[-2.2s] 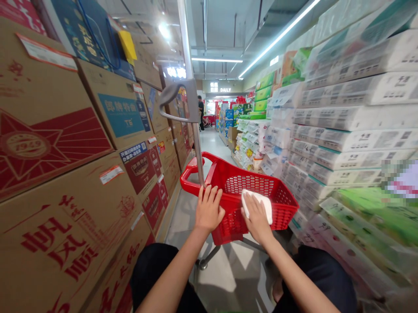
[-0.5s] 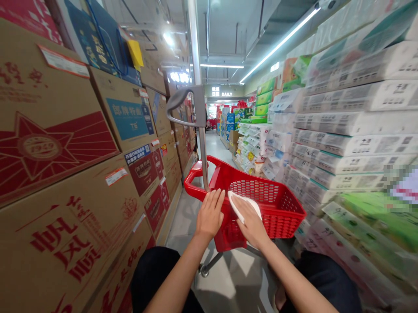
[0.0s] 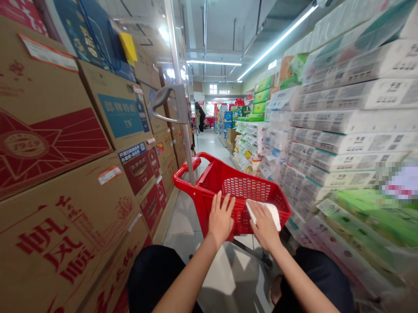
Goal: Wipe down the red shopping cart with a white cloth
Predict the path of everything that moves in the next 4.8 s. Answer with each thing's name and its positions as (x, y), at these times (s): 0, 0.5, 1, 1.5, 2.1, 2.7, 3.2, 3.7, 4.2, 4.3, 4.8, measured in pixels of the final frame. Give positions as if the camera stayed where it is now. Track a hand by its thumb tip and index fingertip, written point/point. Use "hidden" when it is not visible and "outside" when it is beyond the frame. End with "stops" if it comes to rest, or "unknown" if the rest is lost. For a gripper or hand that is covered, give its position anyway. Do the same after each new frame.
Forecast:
red shopping cart: (233, 200) (226, 200) (227, 201) (224, 202) (222, 202) (219, 204) (219, 202) (220, 202) (221, 205) (222, 205) (226, 205)
white cloth: (265, 214) (272, 215) (265, 230) (267, 223) (269, 216) (244, 228) (243, 203) (245, 205) (229, 225) (234, 215) (247, 202)
left hand: (230, 217)/(235, 198) (223, 214)/(228, 198) (237, 215)/(233, 200) (226, 215)/(229, 204) (216, 212)/(223, 205) (219, 217)/(222, 208) (234, 237)/(231, 229) (238, 244)/(233, 240) (217, 243)/(210, 242) (215, 241)/(207, 243) (225, 242)/(219, 233)
right hand: (254, 219)/(249, 201) (272, 222)/(265, 209) (271, 252)/(258, 232) (268, 239)/(257, 221) (270, 230)/(260, 217) (255, 249)/(237, 232) (245, 217)/(234, 205) (251, 220)/(239, 208) (235, 246)/(221, 231) (240, 229)/(227, 217) (247, 220)/(237, 203)

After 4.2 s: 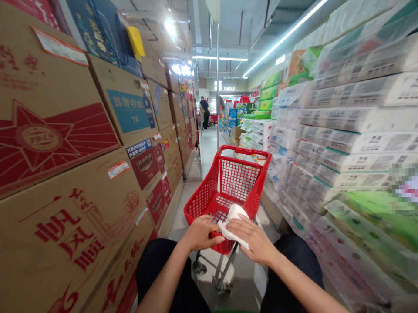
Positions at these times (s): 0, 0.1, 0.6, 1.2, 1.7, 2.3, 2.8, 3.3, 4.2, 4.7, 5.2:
red shopping cart: (227, 202) (228, 202) (232, 202) (235, 203) (238, 205) (241, 207) (243, 205) (243, 202) (248, 195) (247, 194) (243, 192)
white cloth: (235, 223) (240, 212) (253, 200) (259, 198) (274, 191) (285, 193) (240, 213) (274, 194) (264, 195) (256, 197) (242, 209)
left hand: (223, 239)/(216, 238) (221, 238)/(213, 239) (230, 239)/(225, 230) (217, 230)/(215, 228) (220, 221)/(220, 217) (220, 218)/(220, 216) (223, 218)/(222, 214) (224, 213)/(221, 215) (235, 207)/(231, 200) (231, 227)/(230, 209) (234, 224)/(229, 206)
right hand: (241, 243)/(227, 228) (247, 227)/(233, 215) (253, 218)/(243, 201) (256, 215)/(244, 199) (272, 206)/(262, 190) (280, 207)/(272, 190) (239, 229)/(228, 211) (265, 202)/(261, 189) (255, 204)/(251, 192) (252, 207)/(247, 195) (239, 220)/(231, 207)

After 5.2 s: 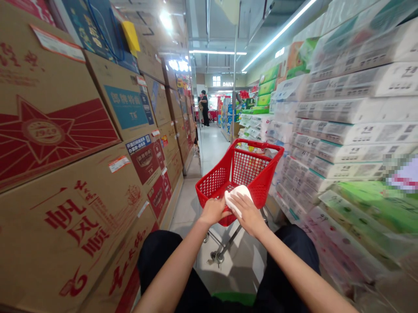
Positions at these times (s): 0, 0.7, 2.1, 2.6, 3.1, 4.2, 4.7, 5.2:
red shopping cart: (240, 183) (236, 180) (227, 184) (227, 186) stops
white cloth: (238, 199) (249, 206) (260, 206) (262, 203) (243, 199) (220, 188) (200, 176) (209, 182)
left hand: (231, 214)/(227, 198) (233, 210)/(230, 202) (243, 203)/(247, 191) (248, 199)/(253, 191) (235, 195)/(243, 188) (232, 198)/(232, 185) (216, 185)/(213, 175) (221, 191)/(222, 179)
right hand: (235, 210)/(228, 198) (240, 218)/(238, 202) (245, 212)/(250, 195) (243, 209)/(251, 192) (246, 207)/(253, 187) (247, 209)/(250, 197) stops

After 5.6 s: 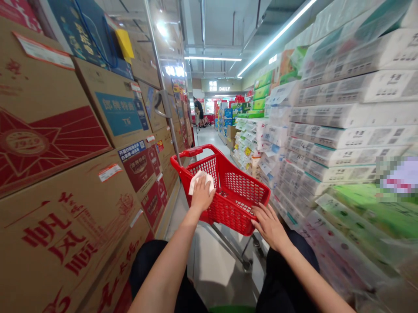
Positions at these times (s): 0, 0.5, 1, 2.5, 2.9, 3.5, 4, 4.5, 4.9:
red shopping cart: (222, 190) (224, 188) (226, 187) (224, 185) (220, 183) (216, 183) (218, 183) (221, 183) (226, 183)
white cloth: (202, 183) (226, 197) (224, 202) (221, 209) (214, 207) (208, 205) (195, 200) (189, 201) (197, 208)
left hand: (215, 190)/(212, 182) (233, 207)/(235, 195) (236, 214)/(237, 203) (231, 220)/(230, 203) (228, 216)/(223, 199) (217, 218)/(214, 200) (203, 208)/(200, 194) (200, 207)/(196, 196) (213, 215)/(206, 198)
right hand: (253, 220)/(250, 209) (242, 226)/(243, 207) (241, 228)/(241, 205) (246, 228)/(241, 205) (238, 226)/(234, 203) (239, 208)/(228, 193) (227, 218)/(220, 199) (226, 208)/(218, 191) (223, 212)/(218, 191)

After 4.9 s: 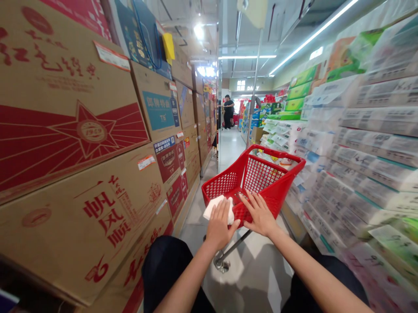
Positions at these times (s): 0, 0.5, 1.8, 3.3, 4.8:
red shopping cart: (251, 188) (255, 192) (268, 196) (267, 192) (275, 195)
white cloth: (219, 210) (209, 195) (222, 202) (253, 194) (293, 195)
left hand: (235, 220)/(229, 200) (214, 202)/(212, 192) (232, 213)/(227, 196) (238, 203)/(236, 187) (242, 213)/(245, 193)
right hand: (245, 219)/(242, 196) (241, 220)/(237, 197) (262, 213)/(259, 192) (243, 205)/(242, 190) (278, 208)/(278, 190)

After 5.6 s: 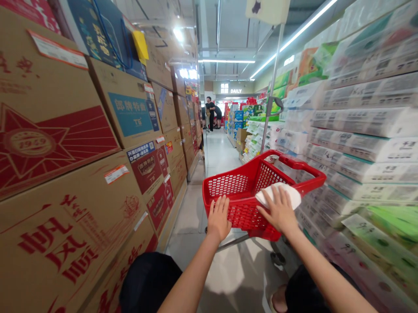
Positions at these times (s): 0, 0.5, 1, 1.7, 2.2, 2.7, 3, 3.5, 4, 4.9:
red shopping cart: (260, 197) (257, 198) (249, 194) (243, 193) (240, 193) (239, 194) (237, 192) (239, 191) (239, 193) (235, 193)
white cloth: (278, 197) (286, 192) (247, 203) (248, 204) (235, 212) (252, 210) (250, 219) (267, 215) (271, 218) (276, 217)
left hand: (230, 220)/(229, 199) (226, 221)/(227, 199) (223, 225)/(224, 202) (228, 228)/(229, 205) (223, 225)/(219, 203) (220, 220)/(221, 204) (229, 221)/(228, 204) (229, 227)/(233, 206) (230, 223)/(242, 206) (226, 213)/(236, 195)
right hand: (259, 207)/(264, 189) (274, 203)/(274, 187) (240, 220)/(239, 201) (239, 214)/(238, 200) (224, 231)/(225, 208) (244, 224)/(245, 203) (242, 234)/(236, 215) (257, 226)/(255, 208) (265, 229)/(260, 212) (274, 231)/(270, 213)

